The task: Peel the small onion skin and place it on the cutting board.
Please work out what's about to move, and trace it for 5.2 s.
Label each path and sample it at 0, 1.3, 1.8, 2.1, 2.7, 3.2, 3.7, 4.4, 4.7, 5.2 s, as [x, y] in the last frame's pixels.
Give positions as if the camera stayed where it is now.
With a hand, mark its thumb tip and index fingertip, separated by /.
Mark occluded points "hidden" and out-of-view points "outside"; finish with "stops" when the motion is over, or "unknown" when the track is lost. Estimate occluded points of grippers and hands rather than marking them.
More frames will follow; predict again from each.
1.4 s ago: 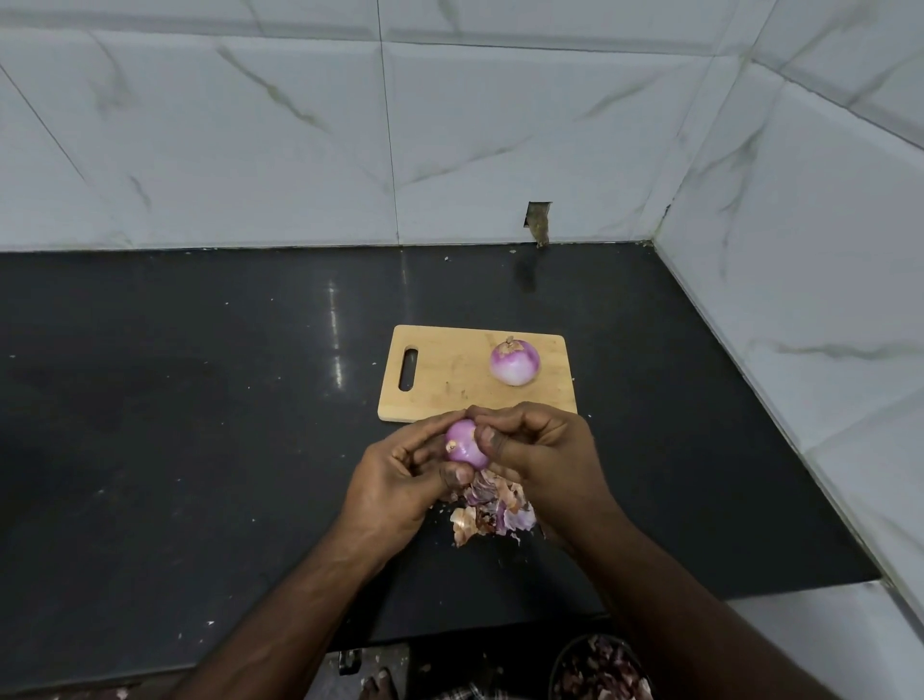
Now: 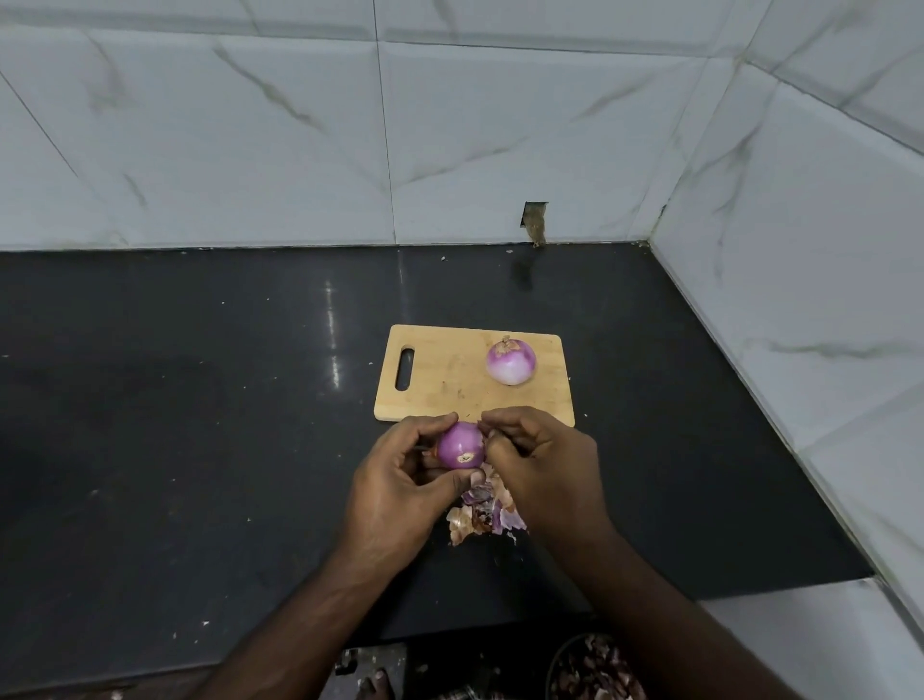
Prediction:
small purple onion: [462, 446] [474, 449] [496, 444] [492, 446] [462, 446] [463, 447] [463, 451] [467, 457] [463, 459] [461, 466]
left hand: [480, 479]/[458, 419] [434, 431]/[443, 461] [451, 451]/[451, 468] [484, 476]/[481, 420] [476, 467]/[470, 415] [476, 475]/[467, 415] [475, 475]/[466, 427] [472, 464]/[473, 427] [459, 446]/[472, 421] [471, 486]/[475, 444]
right hand: [497, 435]/[485, 412] [473, 478]/[464, 425] [490, 466]/[488, 419] [500, 457]/[494, 427] [480, 458]/[469, 435] [487, 444]/[487, 443] [491, 458]/[480, 419] [496, 449]/[487, 433] [488, 452]/[484, 421] [494, 453]/[481, 434]

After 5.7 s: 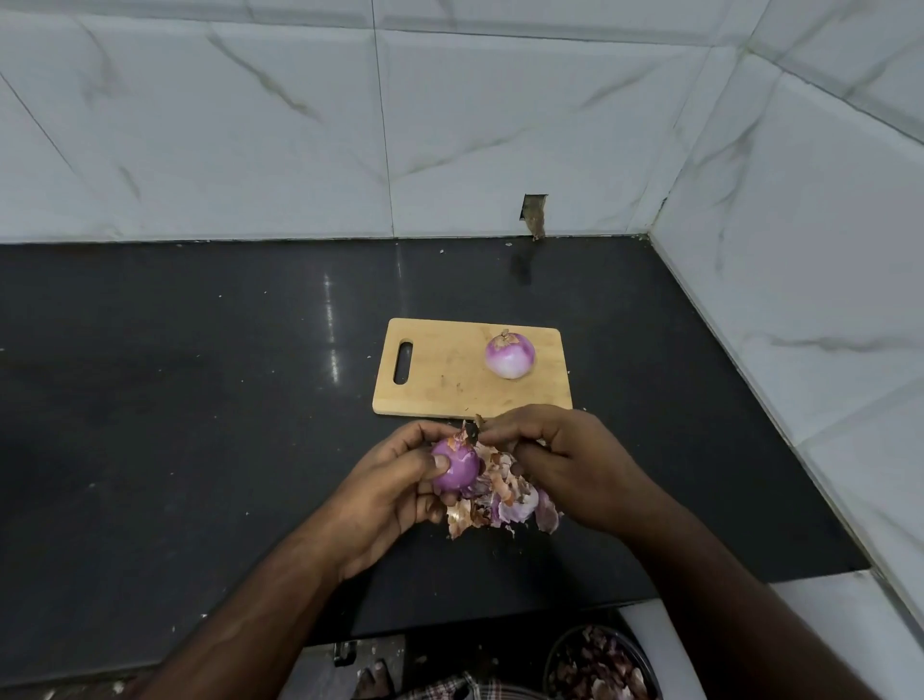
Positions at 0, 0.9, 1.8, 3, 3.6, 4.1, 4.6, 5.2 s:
left hand: [450, 469]/[464, 440] [443, 459]/[468, 440] [463, 474]/[461, 441] [452, 457]/[463, 444] [474, 488]/[466, 440] [461, 483]/[471, 438] [463, 480]/[474, 444] [471, 497]/[470, 440]
right hand: [511, 438]/[477, 430] [484, 443]/[482, 415] [494, 434]/[481, 420] [486, 456]/[468, 432] [490, 451]/[472, 427] [501, 425]/[484, 418] [496, 446]/[473, 428] [483, 460]/[465, 429]

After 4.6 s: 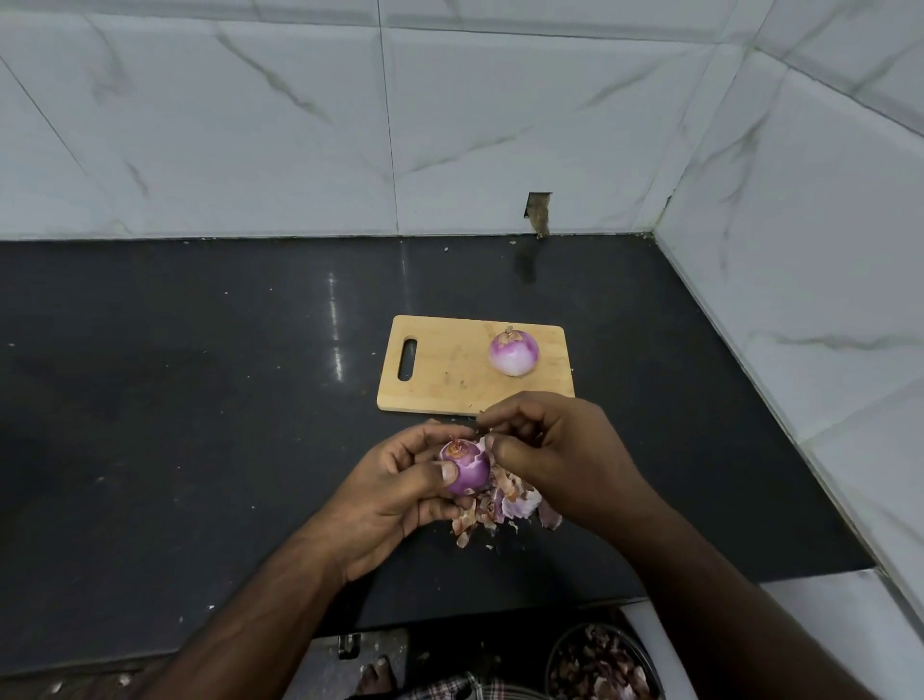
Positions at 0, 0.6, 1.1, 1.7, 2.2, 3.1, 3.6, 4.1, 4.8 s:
small purple onion: [463, 466] [463, 467] [464, 466] [467, 462] [467, 458] [467, 454] [473, 454] [475, 453] [472, 424]
left hand: [467, 474]/[478, 440] [475, 491]/[474, 436] [475, 500]/[467, 442] [477, 495]/[470, 441] [476, 488]/[468, 436] [469, 468]/[467, 427] [475, 484]/[478, 439] [480, 474]/[483, 436] [475, 445]/[475, 405]
right hand: [500, 441]/[477, 423] [487, 455]/[469, 424] [478, 479]/[466, 437] [494, 455]/[473, 429] [498, 452]/[478, 423] [525, 431]/[499, 417] [478, 478]/[479, 437] [482, 471]/[490, 448] [484, 460]/[502, 421]

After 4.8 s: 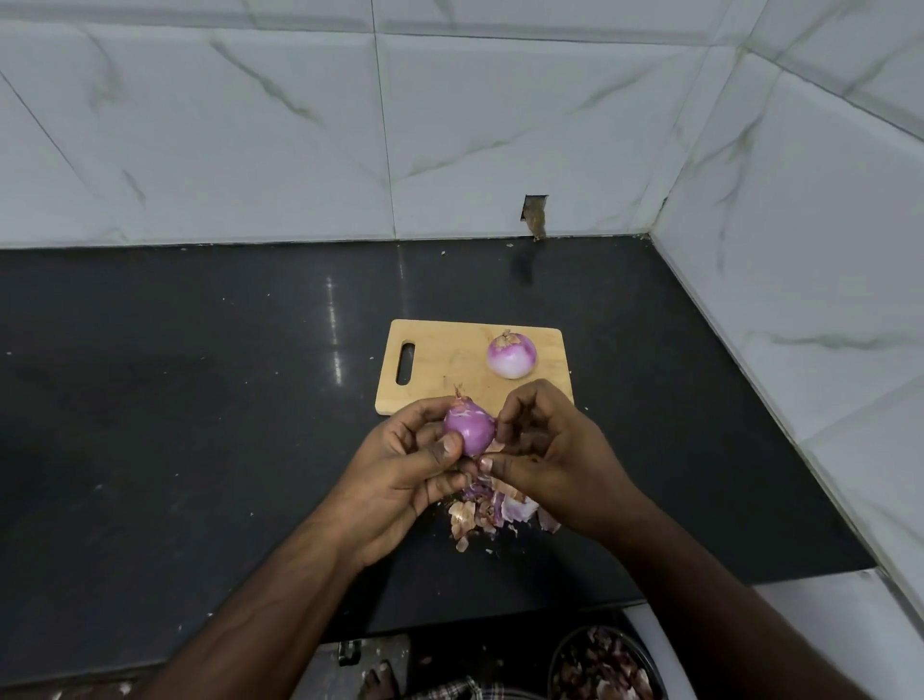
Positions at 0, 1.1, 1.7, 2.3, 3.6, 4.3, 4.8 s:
small purple onion: [469, 429] [461, 439] [468, 451] [469, 436] [468, 427] [463, 440] [465, 441]
left hand: [473, 450]/[473, 409] [466, 458]/[464, 417] [470, 475]/[470, 424] [471, 460]/[469, 413] [483, 444]/[470, 405] [476, 471]/[468, 415] [467, 475]/[467, 422]
right hand: [482, 464]/[500, 425] [473, 461]/[486, 445] [469, 472]/[479, 439] [476, 452]/[480, 412] [489, 442]/[488, 420] [479, 459]/[481, 435] [477, 462]/[478, 425]

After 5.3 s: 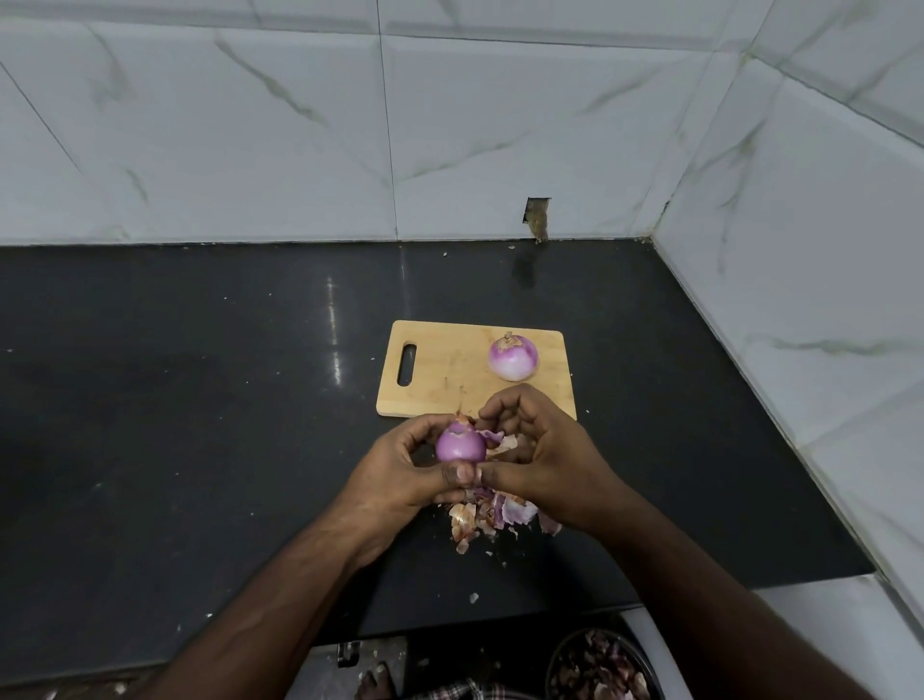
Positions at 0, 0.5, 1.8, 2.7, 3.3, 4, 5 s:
right hand: [469, 473]/[478, 420] [465, 487]/[483, 438] [473, 492]/[490, 448] [481, 468]/[490, 432] [471, 470]/[484, 438] [464, 473]/[486, 430] [481, 455]/[473, 428]

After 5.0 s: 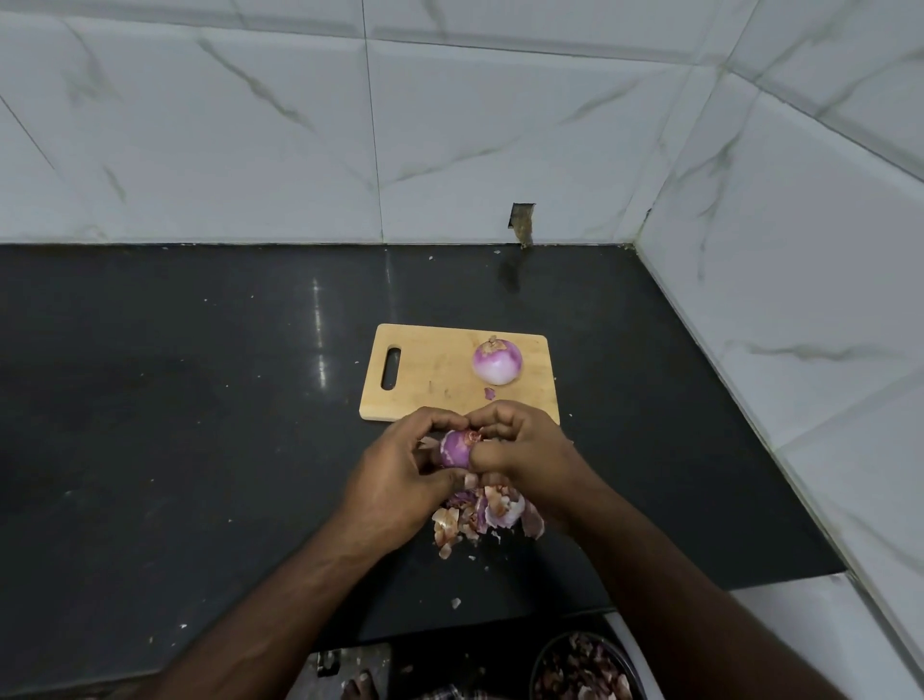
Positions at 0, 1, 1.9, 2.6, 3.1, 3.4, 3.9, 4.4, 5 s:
small purple onion: [461, 449] [450, 451] [451, 456] [445, 443] [446, 453] [443, 454] [441, 461] [436, 459] [432, 457]
left hand: [474, 478]/[470, 423] [466, 478]/[460, 431] [469, 478]/[471, 438] [438, 454]/[438, 427] [436, 430]/[445, 426] [436, 430]/[442, 431] [435, 434]/[441, 439] [430, 429]/[430, 441] [427, 421]/[428, 439]
right hand: [464, 459]/[456, 432] [473, 450]/[443, 434] [454, 467]/[449, 433] [463, 449]/[453, 411] [442, 478]/[451, 428] [442, 474]/[455, 427] [442, 480]/[449, 441] [431, 480]/[441, 441] [431, 481]/[436, 429]

